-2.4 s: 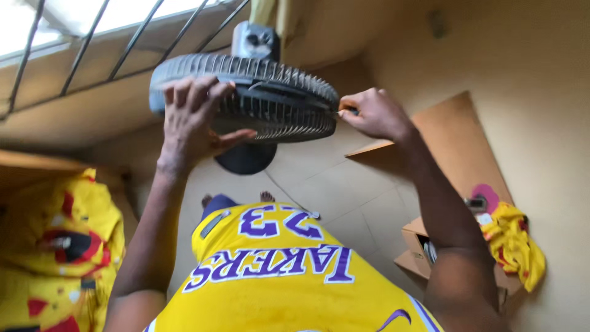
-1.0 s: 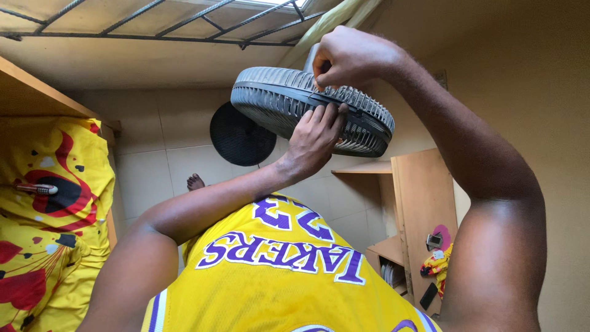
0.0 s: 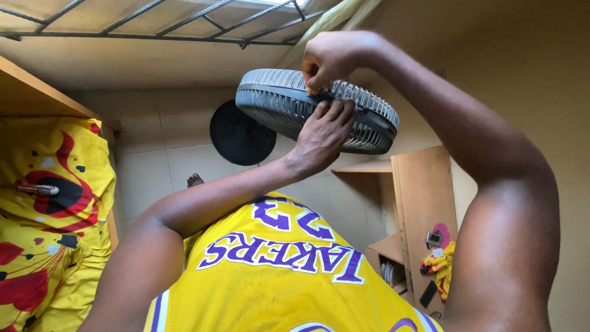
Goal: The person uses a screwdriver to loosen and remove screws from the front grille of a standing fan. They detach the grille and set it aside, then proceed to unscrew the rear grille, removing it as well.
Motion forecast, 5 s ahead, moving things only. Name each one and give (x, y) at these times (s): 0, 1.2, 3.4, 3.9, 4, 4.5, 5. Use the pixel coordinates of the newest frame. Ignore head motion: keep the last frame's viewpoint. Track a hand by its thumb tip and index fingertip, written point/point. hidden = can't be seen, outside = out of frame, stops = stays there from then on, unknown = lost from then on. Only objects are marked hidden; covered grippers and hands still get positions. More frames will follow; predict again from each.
round front fan grille: (313, 120) (322, 128) hidden hidden hidden (250, 132) (290, 152)
small blue-handled screwdriver: (319, 83) (251, 111) (314, 210) (313, 202) (313, 201) (320, 198) (341, 187)
right hand: (316, 91)/(317, 87) (257, 116)/(262, 109) (314, 210)/(312, 212) (312, 202)/(310, 205) (313, 202)/(310, 205) (317, 199)/(312, 198) (333, 175)/(335, 187)

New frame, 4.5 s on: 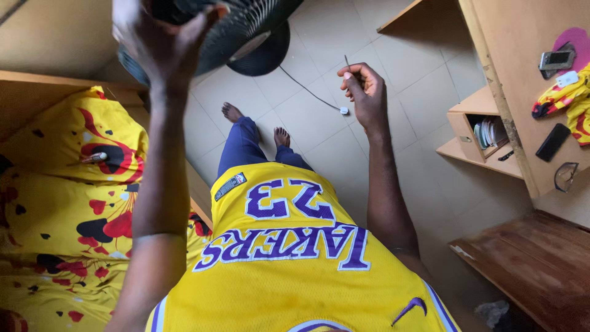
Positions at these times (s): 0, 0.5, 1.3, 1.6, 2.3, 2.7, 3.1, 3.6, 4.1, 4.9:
round front fan grille: (217, 32) (271, 34) (295, 54) (302, 61) (387, 66) (423, 85) (422, 80) (400, 79) (413, 65) (302, 58)
small blue-handled screwdriver: (350, 70) (374, 41) (371, 3) (384, 13) (551, 54) (569, 54) outside outside (474, 73) (365, 88)
left hand: (215, 14)/outside (272, 47)/(235, 44) (317, 100)/(298, 83) (328, 108)/(314, 86) (261, 57)/(267, 52) (291, 30)/(305, 32) (289, 35)/(300, 36) (293, 43)/(289, 40) (280, 35)/(279, 39) (257, 97)/(255, 54)
right hand: (346, 74)/(340, 75) (351, 32)/(363, 46) (299, 40)/(349, 21) (335, 41)/(361, 21) (506, 58)/(536, 51) outside outside (565, 58)/(580, 46) outside (378, 50)/(352, 66)

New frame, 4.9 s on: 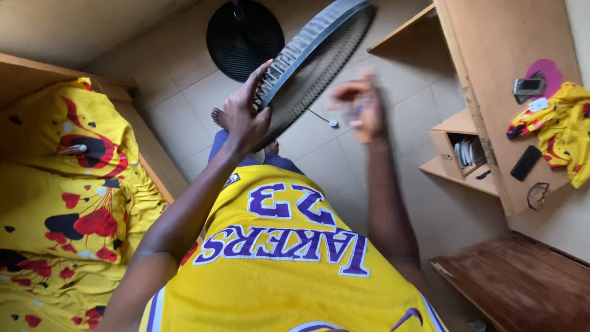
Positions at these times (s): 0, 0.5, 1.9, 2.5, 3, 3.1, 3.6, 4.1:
round front fan grille: (309, 74) (251, 108) outside outside outside (40, 318) (29, 198) (87, 169)
small blue-handled screwdriver: (360, 109) (225, 123) outside outside stops
screwdriver with red stars-and-stripes handle: (72, 149) (72, 149) (72, 149) (28, 274) (34, 247) (19, 240) (1, 235) (24, 202)
left hand: (264, 105)/(267, 66) (225, 125)/(203, 107) outside outside outside outside/(56, 329) (22, 204)/(16, 199) (63, 169)/(55, 158)
right hand: (376, 73)/(352, 86) (267, 98)/(270, 100) (104, 161)/(104, 162) (92, 227)/(85, 217) (97, 194)/(102, 194) (88, 185)/(98, 184) (82, 187)/(80, 176) (106, 149)/(101, 136)

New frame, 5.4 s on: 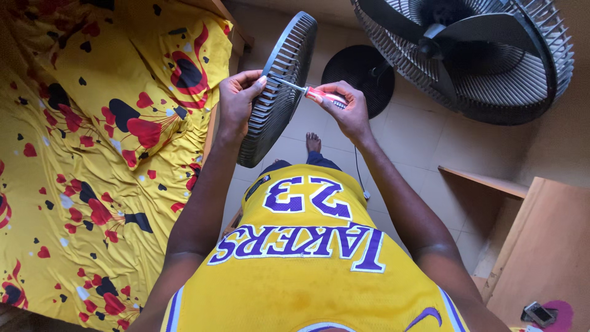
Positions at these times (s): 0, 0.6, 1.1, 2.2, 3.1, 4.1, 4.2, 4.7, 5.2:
round front fan grille: (277, 89) (278, 89) (277, 87) (295, 84) (291, 79) (285, 83) stops
left hand: (265, 80)/(269, 71) (268, 77)/(271, 72) (266, 73)/(269, 70) (283, 73)/(285, 71) (271, 66)/(273, 63) (267, 71)/(269, 67) stops
right hand: (316, 102)/(319, 92) (317, 96)/(323, 99) (314, 97)/(322, 103) (331, 94)/(323, 103) (332, 97)/(328, 96) (326, 95)/(324, 94) (326, 95)/(324, 93) (323, 98)/(326, 84) (323, 87)/(326, 89)

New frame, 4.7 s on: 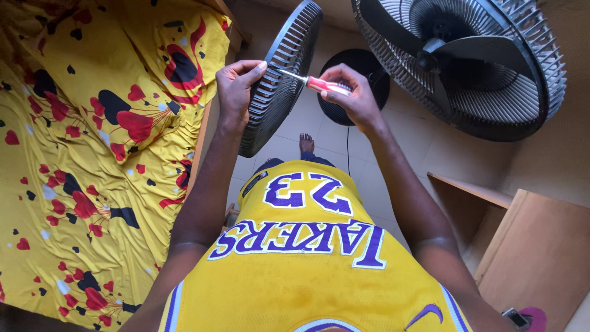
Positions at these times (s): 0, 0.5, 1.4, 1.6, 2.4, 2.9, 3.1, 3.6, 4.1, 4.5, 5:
round front fan grille: (280, 77) (281, 77) (282, 73) (284, 77) (281, 77) (304, 58) (299, 54) (281, 22) (287, 1) outside outside
screwdriver with red stars-and-stripes handle: (314, 83) (314, 82) (313, 80) (318, 85) (319, 85) (333, 60) (333, 50) (317, 26) (317, 20) (314, 17) (317, 14)
left hand: (262, 66)/(265, 62) (261, 65)/(264, 61) (263, 64)/(266, 61) (261, 63)/(265, 59) (267, 65)/(272, 66) (281, 34)/(286, 37) (279, 25)/(283, 28) outside/(274, 1) outside outside outside
right hand: (319, 95)/(323, 82) (320, 84)/(322, 87) (315, 89)/(322, 74) (318, 96)/(320, 84) (319, 95)/(320, 83) (336, 68)/(334, 59) (333, 58)/(333, 48) (318, 36)/(321, 27) (316, 29)/(320, 19) (315, 25)/(319, 17) (311, 27)/(320, 9)

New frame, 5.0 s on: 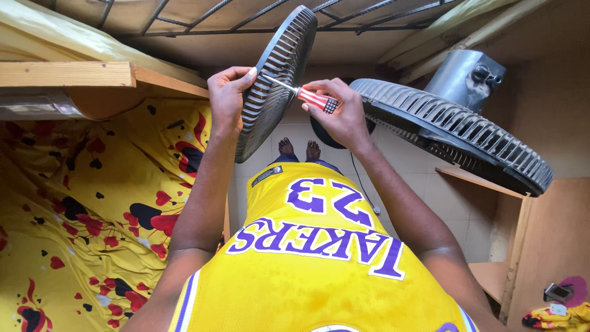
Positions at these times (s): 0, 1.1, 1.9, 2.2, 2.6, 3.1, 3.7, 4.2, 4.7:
round front fan grille: (277, 83) (279, 81) (284, 79) (286, 77) (290, 77) (291, 77) (290, 78) (298, 80) (295, 81)
screwdriver with red stars-and-stripes handle: (306, 95) (308, 99) (313, 98) (316, 99) (316, 102) (319, 102) (320, 97) (319, 108) (316, 89)
left hand: (254, 72)/(257, 69) (257, 72)/(261, 69) (262, 70)/(266, 69) (262, 70)/(268, 67) (265, 69)/(270, 66) (266, 70)/(272, 67) (266, 70)/(273, 67) (274, 74)/(279, 71) (275, 73)/(281, 72)
right hand: (303, 107)/(307, 90) (311, 101)/(310, 98) (315, 103)/(315, 100) (315, 111)/(322, 96) (312, 115)/(321, 100) (313, 115)/(322, 96) (314, 109)/(319, 91) (309, 110)/(320, 110) (303, 92)/(301, 82)

